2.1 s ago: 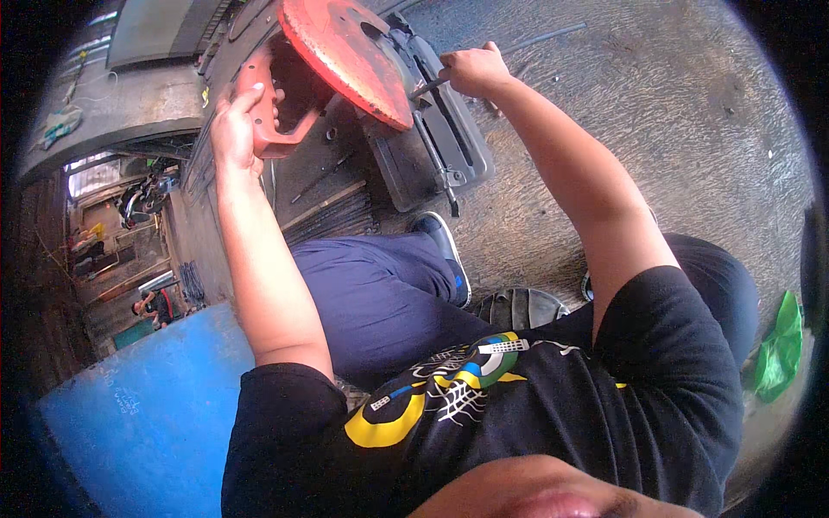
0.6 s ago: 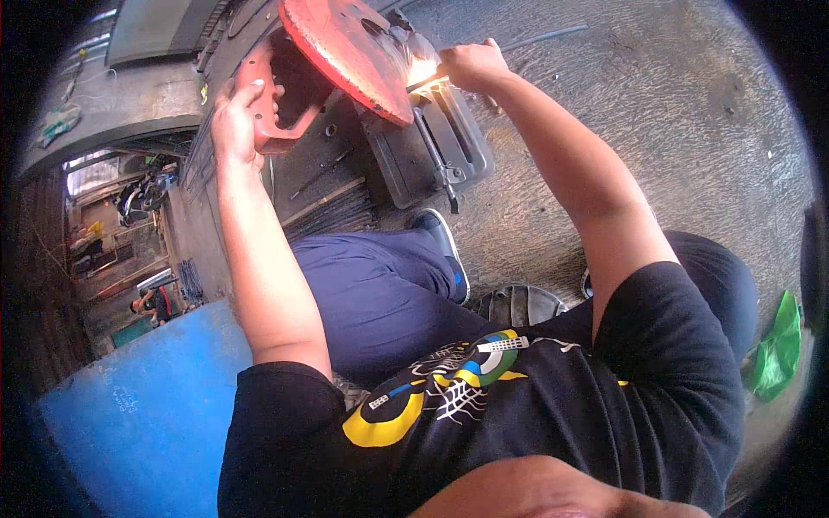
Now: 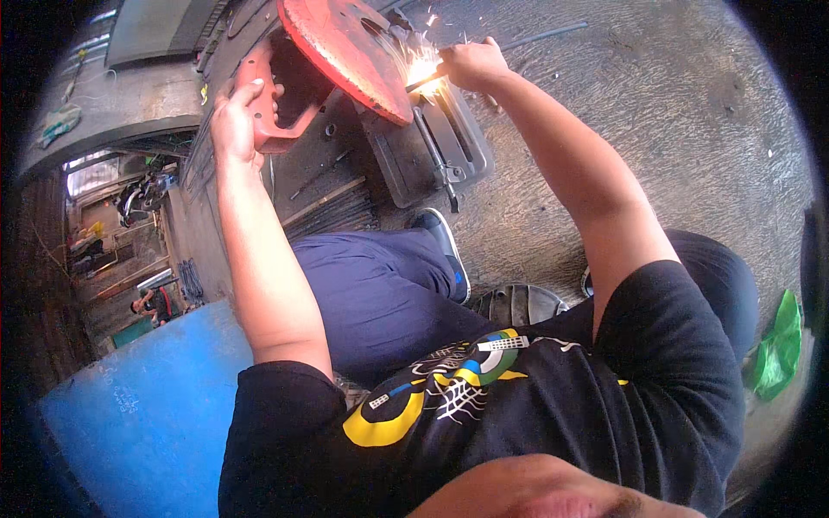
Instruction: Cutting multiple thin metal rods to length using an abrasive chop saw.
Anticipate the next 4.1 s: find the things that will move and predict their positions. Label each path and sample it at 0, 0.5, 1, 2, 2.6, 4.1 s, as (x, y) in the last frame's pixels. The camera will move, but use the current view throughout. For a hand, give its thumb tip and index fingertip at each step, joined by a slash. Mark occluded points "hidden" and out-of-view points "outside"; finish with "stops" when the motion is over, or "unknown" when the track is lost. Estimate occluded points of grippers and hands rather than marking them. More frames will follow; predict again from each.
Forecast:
thin metal rod: (501, 48) (502, 50) (503, 49) (496, 41) (498, 42) (237, 189)
left hand: (258, 80)/(263, 76) (259, 80)/(261, 74) (259, 81)/(257, 77) (256, 83)/(252, 74) (256, 81)/(254, 77) (139, 186)/(161, 157)
right hand: (444, 68)/(446, 63) (443, 70)/(448, 65) (445, 70)/(447, 67) (448, 73)/(447, 68) (441, 68)/(444, 63) (287, 197)/(309, 188)

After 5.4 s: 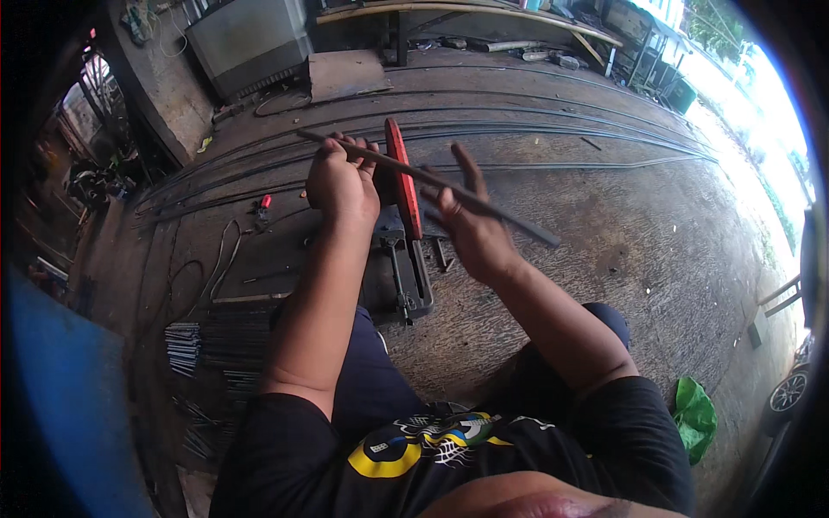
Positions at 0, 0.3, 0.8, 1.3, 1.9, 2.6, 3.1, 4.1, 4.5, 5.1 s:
thin metal rod: (425, 177) (511, 137) (456, 167) (435, 191) (444, 287) (438, 284) (437, 284) (476, 244) (477, 221) (467, 222)
left hand: (328, 139)/(342, 134) (425, 168)/(441, 197) (440, 165)/(432, 159) (421, 151)/(421, 151) (360, 148)/(352, 150) (356, 155)/(348, 154) (358, 154)/(349, 155) (357, 151)/(356, 160) (348, 154)/(348, 158) (351, 157)/(351, 159)
right hand: (451, 193)/(447, 170) (491, 137)/(482, 139) (441, 179)/(452, 179) (428, 178)/(429, 191) (436, 261)/(431, 267) (422, 266)/(424, 271) (423, 267)/(423, 273) (449, 235)/(457, 237) (447, 223)/(452, 222) (437, 222)/(442, 222)

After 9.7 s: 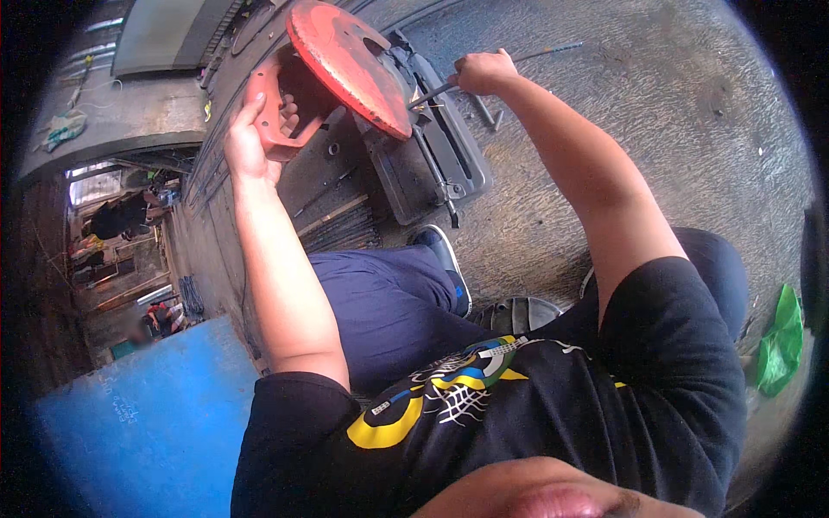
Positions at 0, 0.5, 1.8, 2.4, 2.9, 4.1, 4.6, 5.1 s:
thin metal rod: (496, 66) (498, 66) (499, 65) (497, 66) (498, 69) (467, 187) (472, 174) (472, 164)
right hand: (455, 81)/(463, 76) (454, 84)/(464, 77) (454, 83)/(462, 76) (453, 82)/(463, 76) (455, 84)/(464, 78) (445, 149)/(444, 167) (444, 144)/(452, 156) (447, 136)/(444, 148)

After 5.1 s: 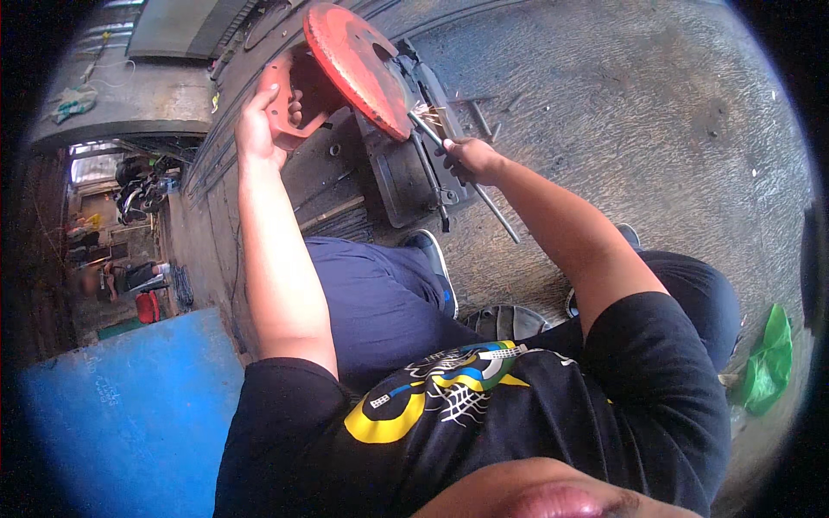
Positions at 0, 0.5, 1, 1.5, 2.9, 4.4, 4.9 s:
thin metal rod: (466, 172) (472, 169) (474, 158) (477, 169) (471, 167) (512, 103) (486, 150)
right hand: (444, 143)/(441, 155) (441, 146)/(450, 152) (442, 143)/(456, 145) (446, 135)/(446, 149) (440, 139)/(448, 141) (470, 92)/(477, 92) (458, 106)/(460, 120)

